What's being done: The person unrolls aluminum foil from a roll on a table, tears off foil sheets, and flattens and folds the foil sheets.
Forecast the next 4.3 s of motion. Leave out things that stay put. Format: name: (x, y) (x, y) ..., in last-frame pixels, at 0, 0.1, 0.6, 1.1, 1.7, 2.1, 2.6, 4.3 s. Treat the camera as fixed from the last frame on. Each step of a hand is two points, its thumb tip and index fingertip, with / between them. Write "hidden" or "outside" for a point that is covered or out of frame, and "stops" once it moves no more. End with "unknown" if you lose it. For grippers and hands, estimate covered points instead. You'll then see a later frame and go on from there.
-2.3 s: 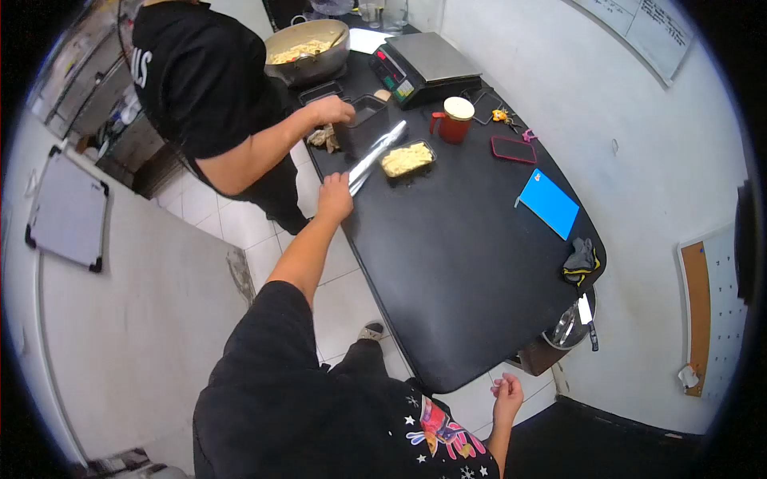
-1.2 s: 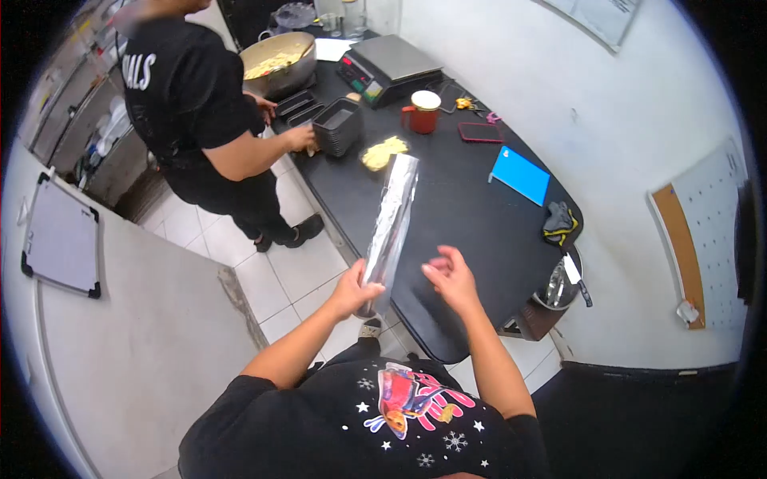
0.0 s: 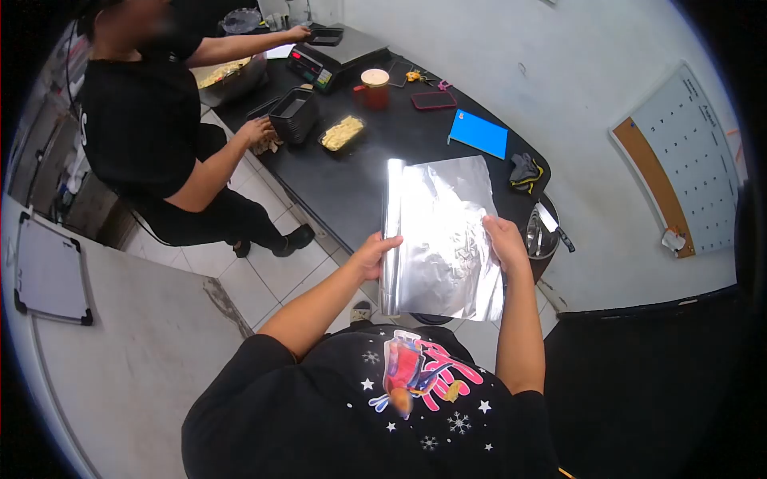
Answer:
aluminum foil roll: (393, 234) (393, 237) (393, 244) (384, 251) (384, 265) (387, 237) (385, 234) (359, 241)
left hand: (402, 239)/(406, 231) (402, 238)/(408, 235) (406, 242)/(395, 238) (404, 249)/(391, 237) (415, 245)/(411, 244) (440, 269)/(440, 268) (416, 261)/(419, 258) (404, 288)/(405, 292)
right hand: (484, 217)/(475, 226) (484, 219)/(478, 230) (488, 240)/(482, 247) (425, 270)/(427, 249) (418, 292)/(427, 272) (418, 291)/(422, 272) (453, 312)/(449, 304) (486, 338)/(485, 328)

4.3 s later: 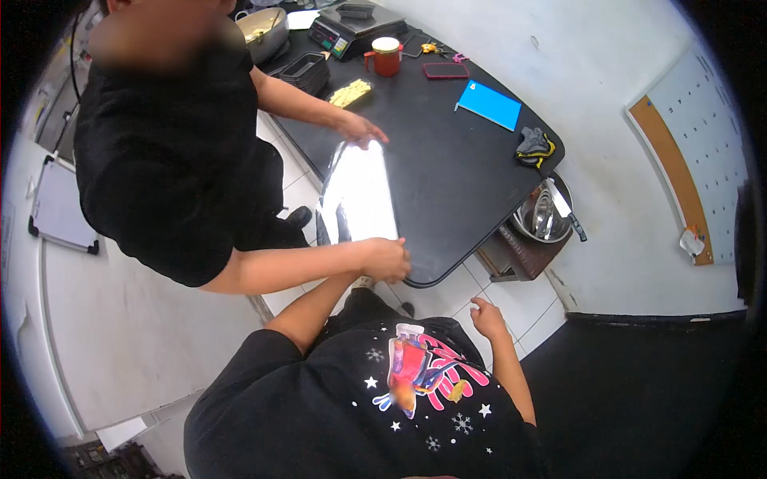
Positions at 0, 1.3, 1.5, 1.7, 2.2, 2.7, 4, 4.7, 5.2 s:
gray and yellow cloth: (535, 146) (535, 146) (535, 146) (535, 146) (527, 145) (454, 185) (533, 141) (549, 131) (549, 131)
left hand: (390, 243)/(392, 248) (350, 290)/(354, 288) (363, 295)/(367, 288) (374, 298)/(379, 289) (415, 285)/(396, 277) (424, 281)/(400, 273) (418, 290)/(392, 275) (419, 283)/(392, 273) (420, 284)/(394, 273)
right hand: (472, 310)/(473, 299) (475, 327)/(474, 322) (484, 304)/(484, 297) (514, 239)/(524, 227) (522, 154)/(528, 143) (455, 201)/(443, 195) (539, 150)/(532, 138) (517, 182)/(514, 164) (500, 212)/(492, 195)

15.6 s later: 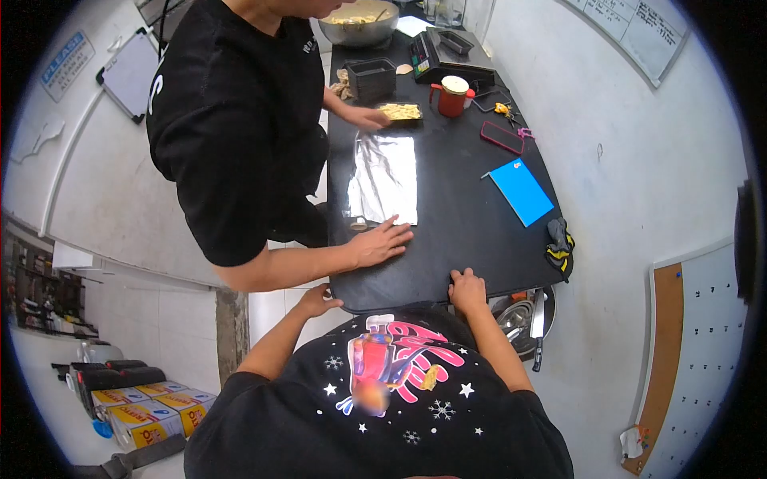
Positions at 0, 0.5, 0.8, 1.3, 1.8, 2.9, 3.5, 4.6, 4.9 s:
left hand: (342, 305)/(329, 287) (342, 305)/(330, 288) (342, 305)/(329, 287) (342, 305)/(327, 281) (343, 305)/(328, 282) (329, 272)/(330, 283) (395, 235)/(386, 235) (447, 205)/(439, 204) (441, 212)/(434, 209)
right hand: (452, 287)/(456, 277) (452, 287)/(456, 278) (452, 287)/(456, 277) (473, 290)/(481, 273) (468, 297)/(481, 286) (531, 261)/(533, 254) (530, 253)/(535, 245) stops

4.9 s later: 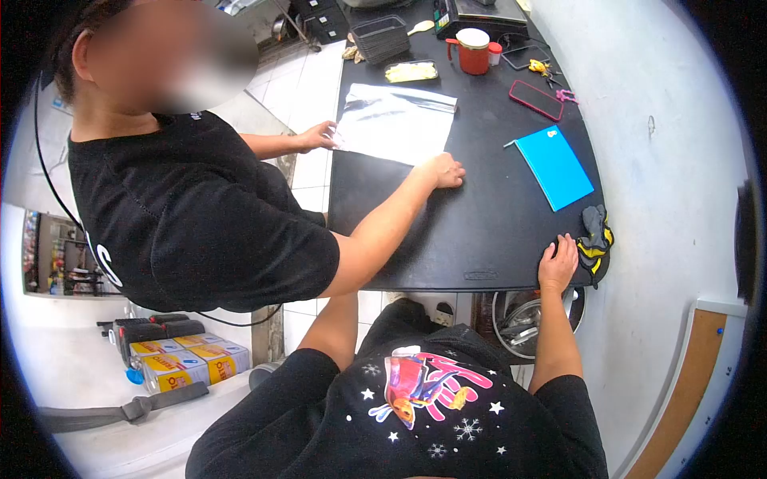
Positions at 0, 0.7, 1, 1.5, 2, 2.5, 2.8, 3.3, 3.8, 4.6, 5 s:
left hand: (454, 184)/(449, 180) (416, 205)/(412, 198) (411, 210)/(408, 201) (411, 210)/(408, 198) (453, 209)/(455, 190) (400, 170)/(393, 156) (400, 171)/(395, 158) (429, 177)/(425, 170) (333, 253)/(337, 250) (322, 259)/(327, 267) (322, 259)/(327, 265)

